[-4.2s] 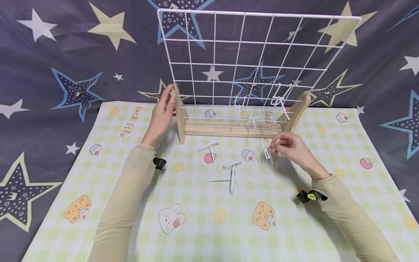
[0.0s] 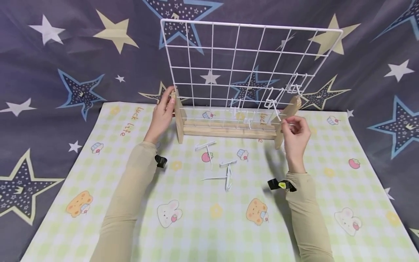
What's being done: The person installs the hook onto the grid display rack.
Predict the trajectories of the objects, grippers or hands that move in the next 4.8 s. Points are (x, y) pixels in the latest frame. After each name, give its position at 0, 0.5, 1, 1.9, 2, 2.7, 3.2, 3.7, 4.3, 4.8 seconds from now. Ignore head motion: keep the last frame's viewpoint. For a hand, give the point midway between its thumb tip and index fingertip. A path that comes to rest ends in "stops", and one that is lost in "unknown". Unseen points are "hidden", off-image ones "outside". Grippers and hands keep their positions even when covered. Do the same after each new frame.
white wire hook: (223, 178) (223, 178) (223, 178) (223, 178) (223, 178) (223, 178) (222, 178) (225, 180) (229, 171) (232, 168)
right hand: (279, 121) (253, 128) (240, 140) (230, 151) (228, 153) (210, 175) (213, 179) (214, 175) (224, 167) (228, 166)

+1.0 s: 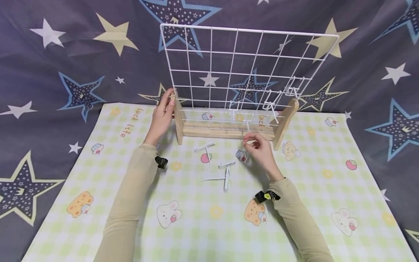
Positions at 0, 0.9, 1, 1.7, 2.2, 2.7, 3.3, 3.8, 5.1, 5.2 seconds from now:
white wire hook: (222, 179) (222, 179) (222, 179) (222, 179) (220, 179) (224, 181) (227, 173) (231, 169) (239, 155) (240, 154)
right hand: (238, 142) (229, 153) (226, 155) (209, 177) (212, 180) (213, 176) (223, 169) (227, 167) (238, 152) (240, 151)

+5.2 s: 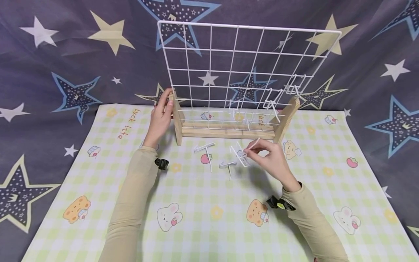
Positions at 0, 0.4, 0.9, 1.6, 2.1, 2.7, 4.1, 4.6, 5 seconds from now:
white wire hook: (242, 154) (247, 149) (255, 140) (251, 136) (227, 136) (217, 127) (217, 94) (217, 94) (216, 99)
right hand: (241, 151) (247, 146) (255, 137) (251, 130) (225, 133) (214, 125) (213, 93) (211, 97) (210, 104)

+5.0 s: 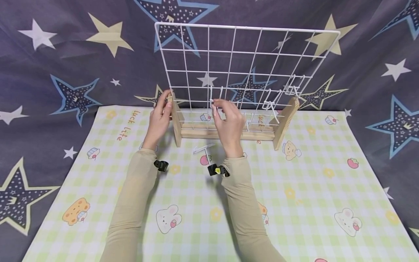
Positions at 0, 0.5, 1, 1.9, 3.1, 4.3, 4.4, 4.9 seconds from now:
white wire hook: (206, 151) (206, 151) (206, 151) (206, 151) (206, 150) (197, 138) (195, 138) (189, 132)
right hand: (209, 105) (211, 111) (202, 126) (201, 135) (201, 146) (196, 137) (194, 136) (188, 129)

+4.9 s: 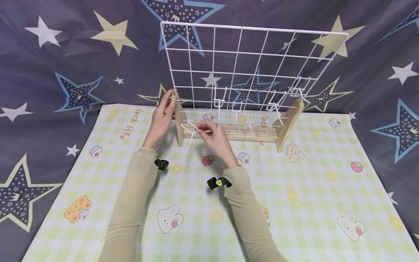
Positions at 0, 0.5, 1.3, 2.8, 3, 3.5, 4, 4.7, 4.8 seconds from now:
white wire hook: (192, 132) (185, 125) (176, 114) (200, 83) (200, 84) (198, 87) stops
right hand: (191, 129) (185, 121) (179, 109) (200, 82) (200, 83) (199, 88) (199, 103) (207, 120) (209, 120)

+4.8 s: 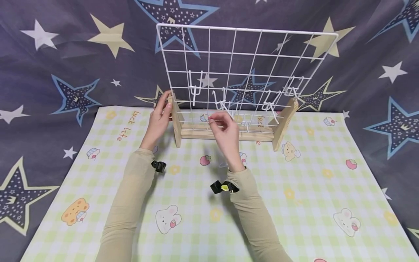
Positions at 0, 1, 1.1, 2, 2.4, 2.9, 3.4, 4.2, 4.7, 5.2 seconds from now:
left hand: (167, 98) (166, 98) (166, 97) (166, 97) (166, 98) (161, 102) (171, 130) (215, 163) (226, 177) (224, 177)
right hand: (206, 120) (211, 110) (212, 109) (218, 102) (213, 107) (216, 119) (234, 132) (280, 125) (291, 111) (287, 103)

